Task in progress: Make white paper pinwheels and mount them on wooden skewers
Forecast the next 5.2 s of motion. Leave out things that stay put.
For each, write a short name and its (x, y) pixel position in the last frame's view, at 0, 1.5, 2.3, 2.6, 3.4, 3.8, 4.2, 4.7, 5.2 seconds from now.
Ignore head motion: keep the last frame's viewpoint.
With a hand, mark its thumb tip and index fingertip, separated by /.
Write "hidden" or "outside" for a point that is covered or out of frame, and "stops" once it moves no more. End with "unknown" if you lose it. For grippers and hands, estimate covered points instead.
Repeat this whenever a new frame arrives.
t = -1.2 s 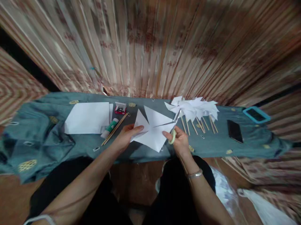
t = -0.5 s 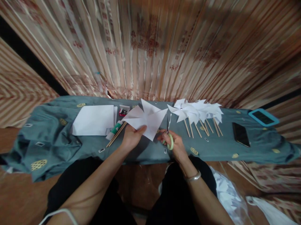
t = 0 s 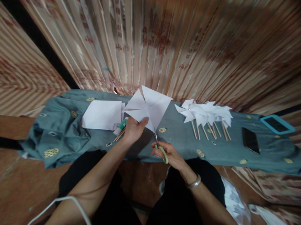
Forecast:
white square pinwheel paper: (149, 109) (150, 111) (153, 112) (153, 112) (155, 114) (155, 114) (155, 115) stops
left hand: (148, 118)/(147, 120) (151, 120)/(149, 122) (152, 122)/(151, 123) (152, 122)/(150, 122) (153, 124)/(152, 124) (153, 125)/(152, 124) (154, 125)/(153, 125) stops
right hand: (153, 150)/(151, 149) (154, 149)/(152, 147) (154, 149)/(153, 146) (153, 149)/(153, 146) (154, 147)/(153, 144) (153, 148)/(153, 145) (153, 147)/(153, 143) (153, 147)/(152, 137) (153, 146)/(153, 140)

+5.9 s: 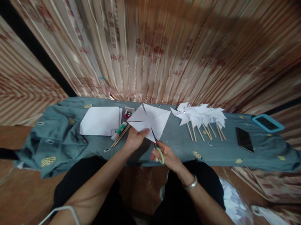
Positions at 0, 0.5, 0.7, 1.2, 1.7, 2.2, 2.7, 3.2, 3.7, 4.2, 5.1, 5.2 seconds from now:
white square pinwheel paper: (148, 122) (152, 133) (151, 134) (149, 132) (149, 132) (149, 134) (148, 135) (149, 133) stops
green-handled scissors: (158, 149) (174, 138) (175, 135) (178, 135) (180, 135) stops
green and white glue stick: (120, 131) (120, 131) (120, 131) (120, 131) (120, 131) (120, 131) (120, 131) (120, 121) (155, 135) (165, 131) (163, 128) (163, 128)
white glue stick cap: (115, 137) (115, 137) (115, 137) (115, 137) (115, 137) (115, 137) (112, 131) (110, 125) (145, 139) (137, 133) (125, 123) (125, 123)
left hand: (149, 129)/(148, 127) (148, 138)/(146, 136) (139, 139)/(135, 123) (154, 151)/(152, 139) (153, 146)/(151, 136) (142, 136)/(144, 127) (116, 137)/(117, 134) (115, 125)/(114, 122) (151, 140)/(150, 138) (125, 126)/(128, 122) (150, 146)/(152, 136) (150, 145)/(152, 135)
right hand: (149, 154)/(148, 147) (175, 143)/(180, 133) (175, 139)/(181, 131) (179, 138)/(182, 132) (165, 131)/(163, 125) (143, 131)/(145, 122) (141, 130)/(144, 122) (147, 128)/(147, 120) (155, 132)/(154, 132) (165, 128)/(163, 129) (165, 124)/(163, 127) (165, 124)/(162, 126)

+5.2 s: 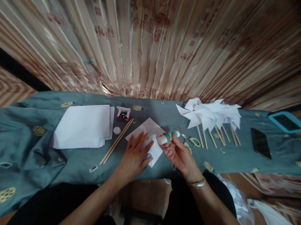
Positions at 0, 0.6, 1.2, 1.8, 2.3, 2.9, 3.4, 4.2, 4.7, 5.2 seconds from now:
green and white glue stick: (169, 137) (162, 133) (160, 134) (157, 135) (156, 135) (156, 138) (158, 138) (159, 134) (158, 132) (157, 133)
right hand: (173, 135)/(168, 136) (155, 138)/(156, 134) (153, 138)/(156, 134) (151, 139)/(152, 135) (149, 140)/(150, 136) (150, 143)/(150, 138) (152, 143)/(152, 139) (153, 139)/(154, 135) (151, 138)/(153, 135) (150, 138)/(152, 135)

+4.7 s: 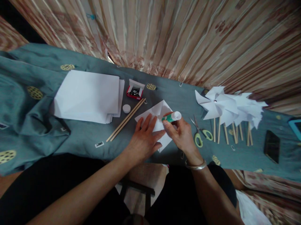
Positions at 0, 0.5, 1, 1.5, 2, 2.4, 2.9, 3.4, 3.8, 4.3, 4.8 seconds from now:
green and white glue stick: (171, 117) (170, 117) (168, 120) (169, 123) (171, 122) (190, 115) (182, 117) (175, 125) (170, 130) (168, 131) (166, 133)
white glue stick cap: (127, 108) (127, 108) (127, 108) (127, 108) (127, 108) (127, 108) (129, 107) (132, 106) (153, 127) (154, 127) (153, 129)
left hand: (160, 145)/(165, 132) (160, 145)/(165, 131) (160, 145)/(164, 132) (160, 146)/(164, 132) (160, 145)/(165, 132) (159, 145)/(166, 130) (133, 115)/(135, 102) (134, 112)/(132, 101) (157, 133)/(154, 119) (155, 133)/(153, 121) (156, 135)/(152, 122)
right hand: (164, 122)/(165, 119) (162, 122)/(164, 120) (160, 125)/(161, 120) (162, 127)/(162, 123) (164, 127)/(164, 123) (190, 113)/(186, 112) (190, 115)/(183, 115) (181, 132)/(178, 123) (178, 139)/(175, 128) (176, 139)/(172, 128) (171, 139)/(167, 129)

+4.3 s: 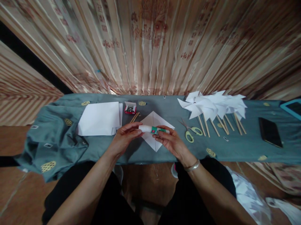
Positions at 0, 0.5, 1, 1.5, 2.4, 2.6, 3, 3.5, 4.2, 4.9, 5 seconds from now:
green and white glue stick: (155, 130) (155, 132) (151, 137) (122, 125) (123, 127) stops
white glue stick cap: (142, 128) (143, 130) (141, 135) (113, 129) (117, 134) stops
left hand: (143, 131)/(142, 124) (144, 133)/(143, 126) (143, 141)/(142, 132) (121, 128)/(119, 124) (144, 145)/(148, 138) (147, 145)/(152, 139) (150, 141)/(152, 139) (149, 136)/(150, 138) (148, 134)/(149, 137) stops
right hand: (158, 133)/(157, 128) (156, 135)/(155, 130) (152, 137)/(150, 135) (153, 138)/(153, 131) (143, 110)/(138, 109) (161, 130)/(155, 127) (163, 141)/(156, 136) (157, 136)/(156, 137) (157, 141)/(154, 132) stops

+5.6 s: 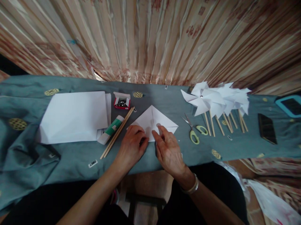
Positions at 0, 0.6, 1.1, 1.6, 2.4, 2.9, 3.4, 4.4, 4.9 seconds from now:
white square pinwheel paper: (152, 125) (152, 125) (153, 127) (151, 133) (150, 132) (163, 137) (164, 131) stops
left hand: (147, 137)/(146, 141) (147, 137)/(147, 141) (149, 141)/(151, 139) (134, 135)/(142, 133) (154, 154)/(155, 154) (156, 155)/(158, 156) (158, 148)/(157, 150) (158, 146)/(159, 145) (158, 148)/(161, 147)
right hand: (158, 142)/(152, 132) (158, 138)/(151, 130) (163, 135)/(154, 127) (174, 139)/(169, 129) (177, 137)/(172, 127) (180, 146)/(170, 141) (168, 145)/(165, 145) (169, 143)/(167, 136) (168, 145)/(162, 141)

